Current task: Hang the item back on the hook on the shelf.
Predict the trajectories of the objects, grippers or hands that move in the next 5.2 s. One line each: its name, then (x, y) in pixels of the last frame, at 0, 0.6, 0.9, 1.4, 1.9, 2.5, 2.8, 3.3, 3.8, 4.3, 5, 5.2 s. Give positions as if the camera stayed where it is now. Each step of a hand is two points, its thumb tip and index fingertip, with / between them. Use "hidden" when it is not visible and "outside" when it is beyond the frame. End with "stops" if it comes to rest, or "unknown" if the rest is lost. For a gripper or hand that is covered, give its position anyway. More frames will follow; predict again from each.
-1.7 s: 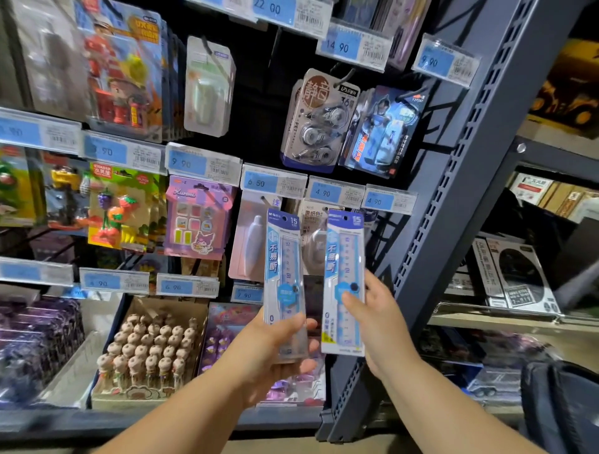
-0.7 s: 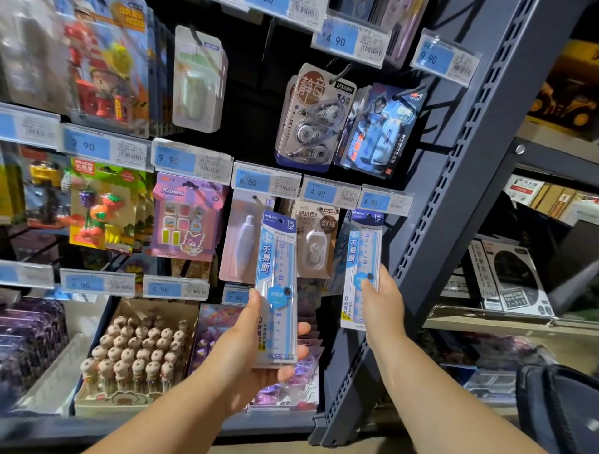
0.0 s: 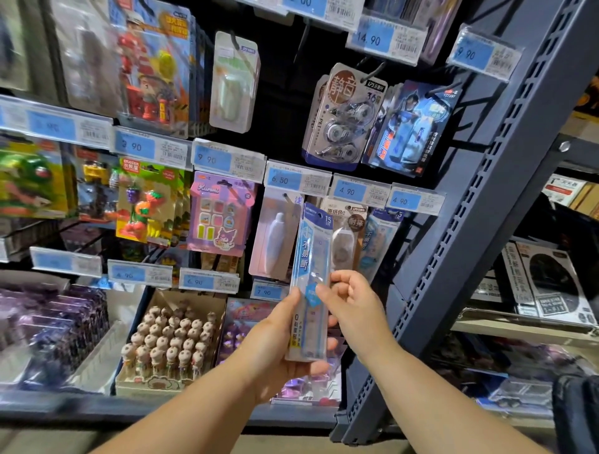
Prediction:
blue packaged ruler: (312, 281) (365, 277) (391, 273) (384, 268) (379, 265) (379, 247) hidden hidden hidden hidden hidden hidden
blue packaged ruler: hidden (306, 284) (309, 285) (300, 284) (304, 285) (322, 280) (372, 275) (388, 271) (375, 248) hidden hidden hidden
blue packaged ruler: hidden hidden hidden hidden hidden (300, 267) (305, 281) (308, 282) (312, 283) (375, 281) (390, 271) (387, 269)
left hand: (300, 289)/(329, 306) (295, 287)/(324, 304) (293, 287)/(323, 300) (287, 287)/(315, 293) (289, 289)/(317, 295) (306, 292)/(325, 294) (309, 296)/(318, 291) (308, 298)/(316, 291) (297, 289)/(321, 297) (348, 322)/(352, 330) (379, 289)/(371, 299) (375, 287)/(368, 300)
right hand: (318, 283)/(323, 278) (369, 282)/(370, 276) (398, 277)/(403, 270) (394, 271)/(397, 264) (388, 269)/(400, 276) (313, 294)/(320, 282) (371, 279)/(367, 270) (394, 274)/(394, 258) (369, 270)/(379, 265) (371, 277)/(369, 265) (391, 265)/(398, 247) (387, 264)/(398, 249)

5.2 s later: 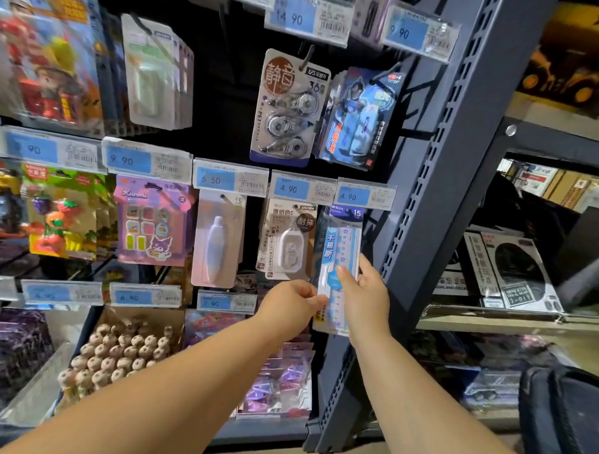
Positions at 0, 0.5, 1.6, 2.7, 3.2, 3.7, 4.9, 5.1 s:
blue packaged ruler: (339, 271) (331, 264) hidden hidden hidden hidden (269, 249) (269, 249)
blue packaged ruler: hidden hidden outside outside outside outside (121, 278) (135, 290)
blue packaged ruler: hidden hidden hidden outside outside outside (115, 412) (139, 423)
blue packaged ruler: hidden hidden hidden hidden outside outside (72, 273) (87, 288)
left hand: (325, 292)/(318, 307) (304, 296)/(295, 313) outside outside outside outside (108, 314)/(130, 289) (124, 328)/(150, 300)
right hand: (339, 266)/(353, 249) (343, 266)/(351, 267) outside outside outside outside (121, 314)/(144, 294) (141, 327)/(168, 319)

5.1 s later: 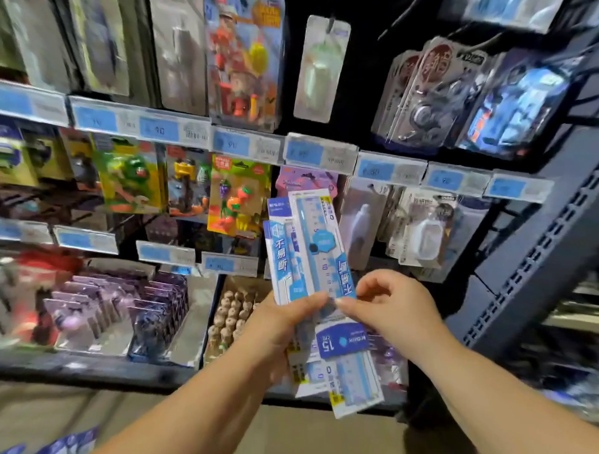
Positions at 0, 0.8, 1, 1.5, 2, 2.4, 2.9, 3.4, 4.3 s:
blue packaged ruler: (326, 271) (348, 292) (349, 293) (387, 284) (405, 279) (433, 350) (388, 349) (464, 285) (464, 259)
blue packaged ruler: (352, 382) (325, 391) (331, 389) (315, 337) (313, 339) (336, 357) (357, 362) (410, 318) (398, 311)
blue packaged ruler: (285, 267) (306, 282) (304, 289) (287, 270) (286, 279) (312, 290) (342, 288) (388, 252) (382, 254)
left hand: (329, 304)/(328, 280) (335, 314)/(346, 306) (347, 317)/(347, 308) (319, 300)/(325, 298) (318, 298)/(322, 294) (340, 322)/(342, 312) (376, 335)/(372, 311) (412, 297)/(407, 277) (405, 296)/(402, 278)
right hand: (335, 303)/(356, 299) (355, 315)/(352, 323) (362, 307)/(359, 310) (413, 292)/(409, 273) (446, 288)/(457, 267) (427, 287)/(429, 276) (387, 293)/(392, 280) (458, 287)/(452, 268) (471, 258)/(482, 260)

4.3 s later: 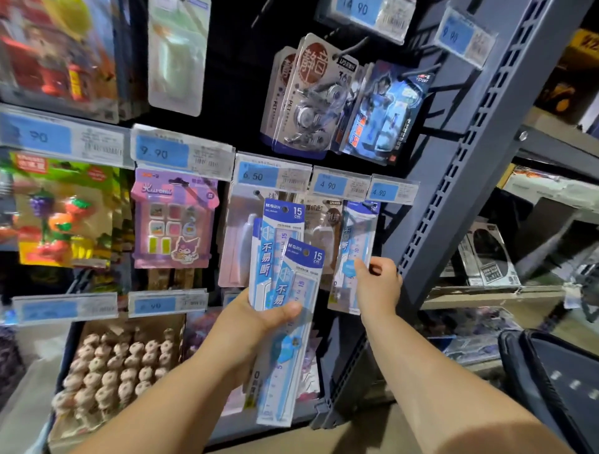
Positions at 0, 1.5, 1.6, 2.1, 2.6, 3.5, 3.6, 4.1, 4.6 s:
blue packaged ruler: (289, 334) (366, 264) (361, 261) (354, 246) (354, 246) hidden hidden hidden hidden
blue packaged ruler: (272, 267) (270, 305) (269, 306) (263, 313) (267, 312) (366, 277) (369, 278) (364, 263) (355, 241)
blue packaged ruler: hidden (277, 413) (276, 414) (265, 429) (279, 425) (265, 342) (268, 343) (262, 337) (258, 336)
left hand: (299, 311)/(296, 290) (279, 298)/(274, 292) (279, 297)/(274, 292) (277, 306)/(275, 296) (252, 301)/(281, 295) (255, 297)/(281, 299) (256, 297)/(283, 298) (238, 290)/(277, 292) (243, 288)/(276, 293)
right hand: (360, 257)/(369, 258) (372, 256)/(368, 246) (370, 252)/(377, 247) (268, 295)/(272, 293) (273, 285)/(284, 292) (380, 266)/(384, 264) (384, 264)/(386, 262) (378, 252)/(377, 249) (300, 258)/(302, 268)

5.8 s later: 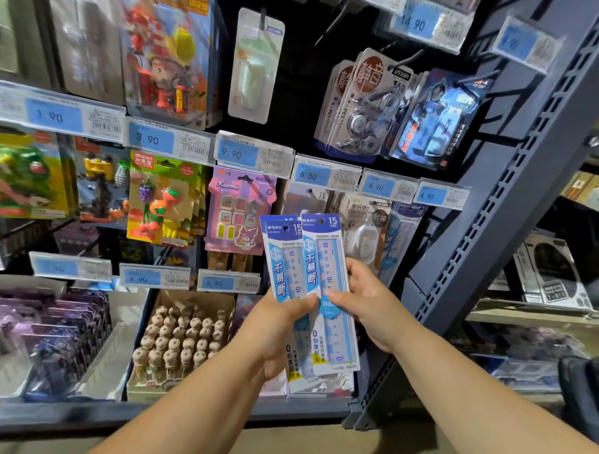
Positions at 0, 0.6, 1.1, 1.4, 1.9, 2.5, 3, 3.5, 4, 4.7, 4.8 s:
blue packaged ruler: (329, 294) (418, 272) (408, 263) (404, 262) (400, 239) (400, 239) (400, 239) hidden hidden hidden hidden
blue packaged ruler: (289, 300) (309, 313) (301, 312) (297, 313) (298, 313) (328, 301) (342, 300) (407, 277) (409, 268) (404, 236) (404, 236)
blue packaged ruler: hidden hidden hidden hidden hidden (287, 299) (304, 296) (307, 298) (299, 300) stops
left hand: (316, 297)/(320, 276) (332, 303)/(332, 301) (316, 287)/(324, 295) (306, 281)/(317, 291) (283, 271)/(313, 279) (309, 301)/(316, 283) (323, 300)/(329, 285) (306, 268)/(333, 292) (300, 269)/(322, 295) stops
right hand: (323, 290)/(323, 264) (415, 270)/(422, 247) (410, 261)/(418, 242) (412, 260)/(412, 249) (318, 271)/(321, 279) (324, 275)/(326, 270) (349, 280)/(339, 262) (419, 264)/(410, 250) (426, 255)/(424, 241) (379, 247)/(382, 261) (347, 256)/(352, 272)

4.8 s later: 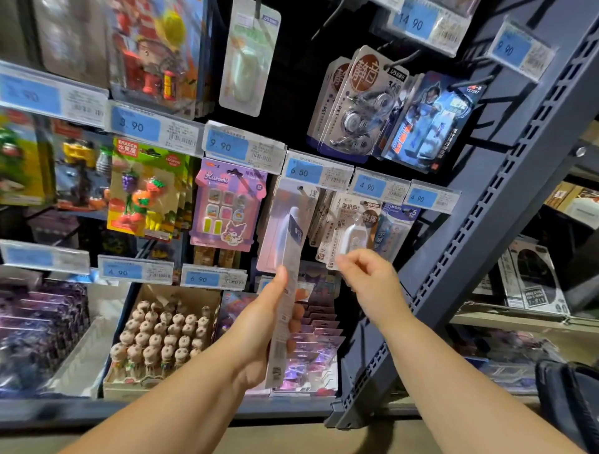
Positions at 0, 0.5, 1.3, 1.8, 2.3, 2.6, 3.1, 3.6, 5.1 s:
blue packaged ruler: (285, 300) (348, 284) (414, 271) (412, 265) (399, 260) (396, 253) (396, 253) hidden hidden
left hand: (283, 264)/(312, 296) (332, 287)/(345, 276) (396, 270)/(399, 271) (392, 264)/(396, 262) (375, 272)/(374, 270) (348, 297)/(343, 296) (170, 334)/(167, 331) outside outside
right hand: (336, 255)/(340, 272) (351, 274)/(345, 270) (418, 274)/(422, 269) (416, 268)/(420, 265) (404, 264)/(409, 268) (393, 273)/(400, 275) (214, 335)/(226, 350) outside outside

